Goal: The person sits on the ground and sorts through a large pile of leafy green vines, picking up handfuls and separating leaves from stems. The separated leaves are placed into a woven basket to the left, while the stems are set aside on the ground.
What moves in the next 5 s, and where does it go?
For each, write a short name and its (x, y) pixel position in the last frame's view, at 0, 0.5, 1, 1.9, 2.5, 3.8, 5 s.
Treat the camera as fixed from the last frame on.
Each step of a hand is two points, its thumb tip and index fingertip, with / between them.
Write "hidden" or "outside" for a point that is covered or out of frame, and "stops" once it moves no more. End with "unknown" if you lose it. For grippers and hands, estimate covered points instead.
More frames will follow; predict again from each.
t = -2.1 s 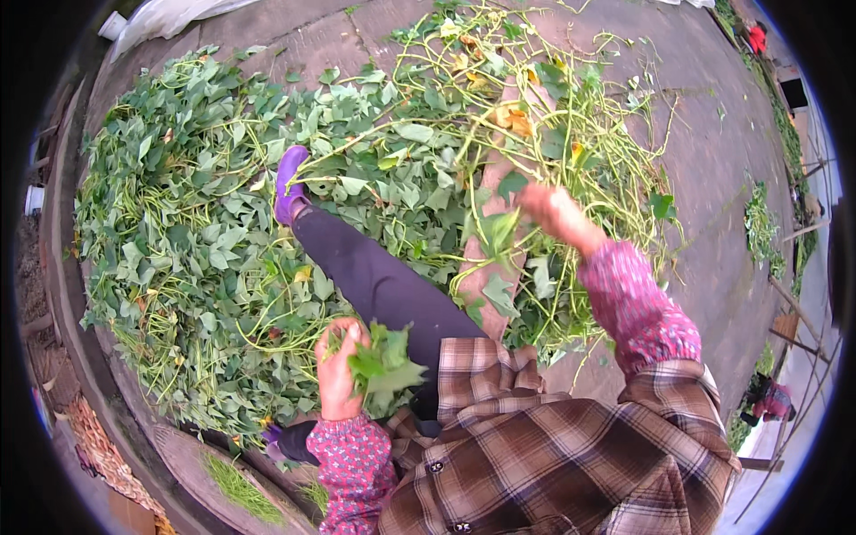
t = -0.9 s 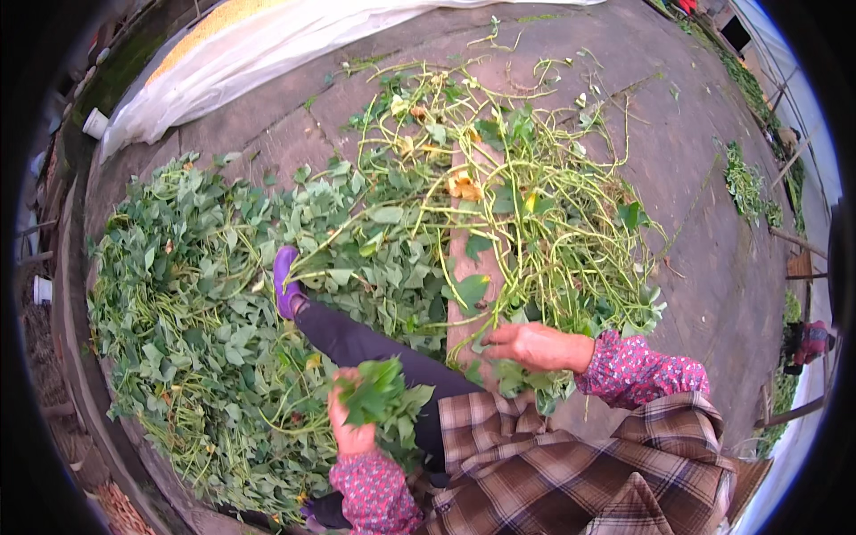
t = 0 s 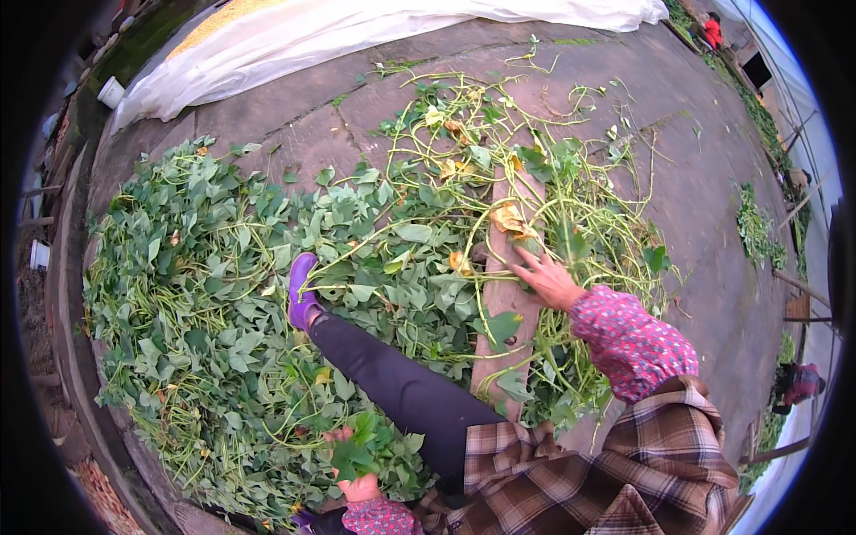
bunch of picked green leaves: (370, 452) (372, 437) (377, 445) (405, 456) (413, 461) (470, 450) (320, 376)
tangle of stripped stems: (555, 243) (609, 289) (609, 253) (609, 253) (609, 253) (609, 253) hidden
curved vine with a broad leaf: (481, 305) (481, 305) (481, 305) (481, 305) (475, 298) (485, 386) (459, 316)
left hand: (330, 444)/(327, 430) (327, 429)/(337, 429) (328, 430)/(338, 431) (364, 431)/(368, 431) (379, 441)/(380, 438) (476, 417)/(477, 412) (283, 358)/(293, 359)
right hand: (538, 294)/(513, 263) (632, 332)/(628, 314) (507, 172)/(524, 160) (585, 339)/(565, 317) (489, 275)/(489, 268) (491, 410)/(484, 400) (459, 189)/(453, 186)

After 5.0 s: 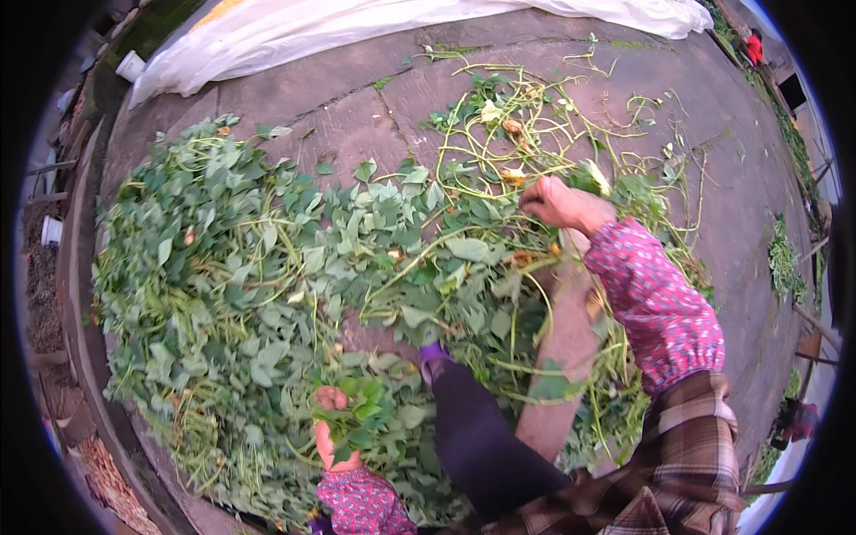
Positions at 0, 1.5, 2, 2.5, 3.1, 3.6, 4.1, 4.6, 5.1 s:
bunch of picked green leaves: (360, 415) (405, 315) (401, 321) (400, 318) (399, 326) (404, 329) (387, 337) (414, 326) (411, 328)
long vine with a leafy tip: (515, 201) (421, 224) (427, 170) (427, 170) (427, 170) (447, 179) (412, 211) (397, 241) (402, 246)
left hand: (319, 395)/(329, 395) (386, 287)/(387, 290) (381, 295)/(378, 296) (381, 291)/(383, 293) (389, 303)/(382, 294) (390, 299)/(396, 318) (378, 309)/(379, 311) (407, 295)/(407, 291) (402, 299)/(403, 295)
right hand: (530, 211)/(523, 206) (415, 278)/(411, 276) (412, 277)/(409, 268) (407, 293)/(404, 286) (420, 271)/(417, 270) (471, 186)/(475, 181) (414, 202)/(411, 210) (395, 234)/(398, 244) (396, 241)/(398, 247)

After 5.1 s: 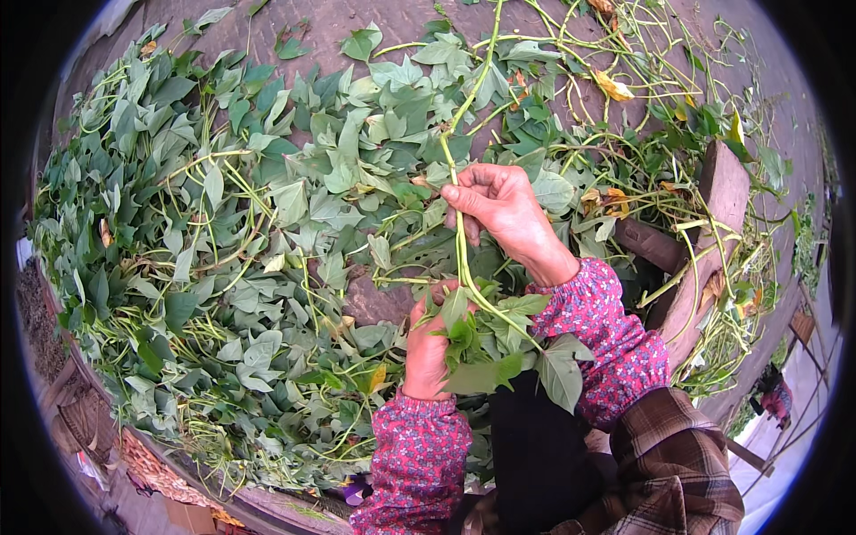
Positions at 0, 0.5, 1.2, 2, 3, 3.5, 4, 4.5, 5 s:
bunch of picked green leaves: (479, 350) (447, 352) (427, 364) (435, 364) (484, 310) (491, 326) (349, 328) (388, 342) (447, 371)
long vine with a leafy tip: (456, 201) (513, 182) (553, 257) hidden hidden hidden hidden hidden hidden
branching vine with green leaves: hidden (567, 15) (561, 21) (510, 161) (498, 185) (496, 203) (548, 295) (550, 278) hidden
vine with a dense leaf cluster: hidden outside outside outside outside outside outside (550, 13) (518, 110)
left hand: (460, 298)/(456, 283) (389, 322)/(399, 312) (359, 336)/(377, 338) (395, 330)/(396, 330) (446, 268)/(448, 239) (439, 279)/(464, 271) (293, 332)/(294, 307) (343, 318)/(352, 298) (424, 316)/(423, 306)
right hand: (445, 190)/(447, 199) (534, 243)/(538, 249) (554, 37)/(556, 24) (520, 194)/(501, 175) (528, 172)/(506, 157) (527, 214)/(497, 191) (529, 343)/(525, 341) (549, 78)/(553, 63) (554, 152)/(562, 145)

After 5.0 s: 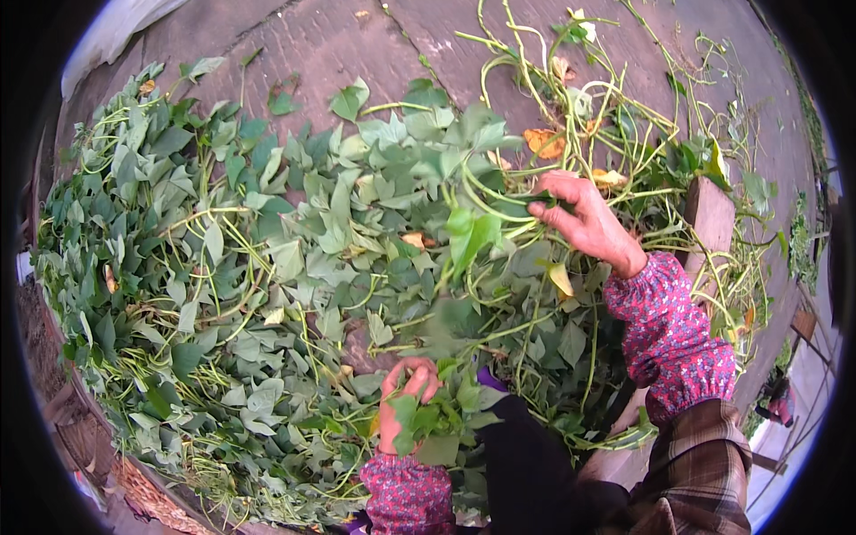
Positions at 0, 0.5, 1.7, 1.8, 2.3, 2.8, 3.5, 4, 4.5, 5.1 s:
bunch of picked green leaves: (440, 419) (448, 440) (458, 447) (456, 448) (465, 449) (464, 452) (449, 436) (456, 410) (418, 435) (435, 430)
vine with a dense leaf cluster: (488, 194) (448, 345) (449, 348) (447, 350) (444, 356) (439, 351) (495, 235) stops
vine with yellow leaves: hidden hidden hidden hidden hidden hidden (567, 240) (567, 240) (574, 136) (587, 79)
left hand: (416, 370)/(415, 359) (434, 389)/(435, 372) (458, 385)/(457, 382) (458, 391)/(457, 386) (466, 392)/(463, 386) (457, 400)/(457, 394) (427, 390)/(435, 393) (462, 401)/(445, 389) (364, 407)/(395, 411) (412, 396)/(416, 395)
right hand: (533, 210)/(541, 202) (512, 332)/(496, 331) (524, 352)/(509, 340) (524, 352)/(509, 340) (520, 351)/(521, 345) (519, 341)/(516, 335) (457, 372)/(451, 364) (461, 398)/(458, 390) (573, 90)/(581, 80) (605, 86)/(592, 93)

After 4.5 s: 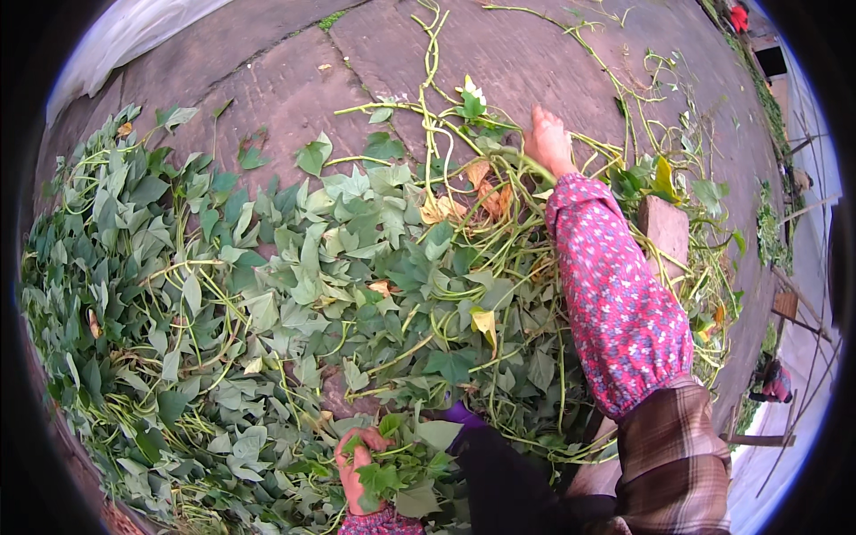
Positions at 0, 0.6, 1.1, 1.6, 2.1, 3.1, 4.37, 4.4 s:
bunch of picked green leaves: (401, 468) (417, 462) (417, 458) (407, 457) (421, 475) (440, 471) outside outside
vine with yellow leaves: (528, 174) (531, 124) (443, 343) (441, 356) (563, 279) (484, 310) hidden hidden
tangled vines with withered leaves: (498, 201) (498, 201) (498, 201) (498, 201) (498, 201) (496, 228) (746, 288) (764, 283)
left hand: (347, 445)/(377, 447) (392, 432)/(395, 431) (383, 418)/(383, 416) (379, 439)/(373, 440) (388, 444)/(387, 443) (416, 441)/(413, 439) outside outside
right hand: (525, 131)/(532, 119) (546, 130)/(535, 138) (448, 347)/(441, 338) (450, 358)/(447, 350) (590, 254)/(581, 248) (482, 283)/(476, 268) (810, 286)/(802, 266) (822, 280)/(813, 262)

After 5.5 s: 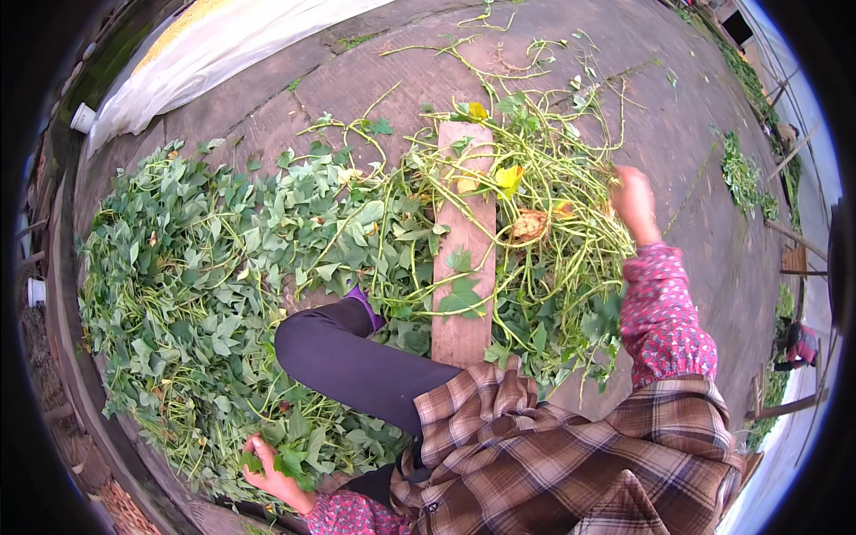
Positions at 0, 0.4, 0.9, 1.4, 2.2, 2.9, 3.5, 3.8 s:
bunch of picked green leaves: (285, 463) (292, 483) (297, 451) (299, 475) (406, 455) (411, 456) (398, 455) (394, 457)
thick forked leafy vine: hidden (519, 120) (519, 112) (485, 68) (320, 381) (307, 377) (302, 366) (297, 373)
left hand: (253, 438)/(254, 434) (254, 462)/(257, 460) (269, 426)/(276, 427) (265, 452)/(271, 450) (365, 420)/(379, 403) (383, 425)/(375, 415) (355, 418)/(359, 407) (353, 427)/(355, 412)
right hand: (618, 185)/(617, 168) (447, 309)/(430, 296) (530, 129)/(527, 127) (509, 47)/(509, 41) (401, 414)/(381, 410) (303, 396)/(310, 395) (302, 388)/(310, 391) (304, 395)/(311, 399)

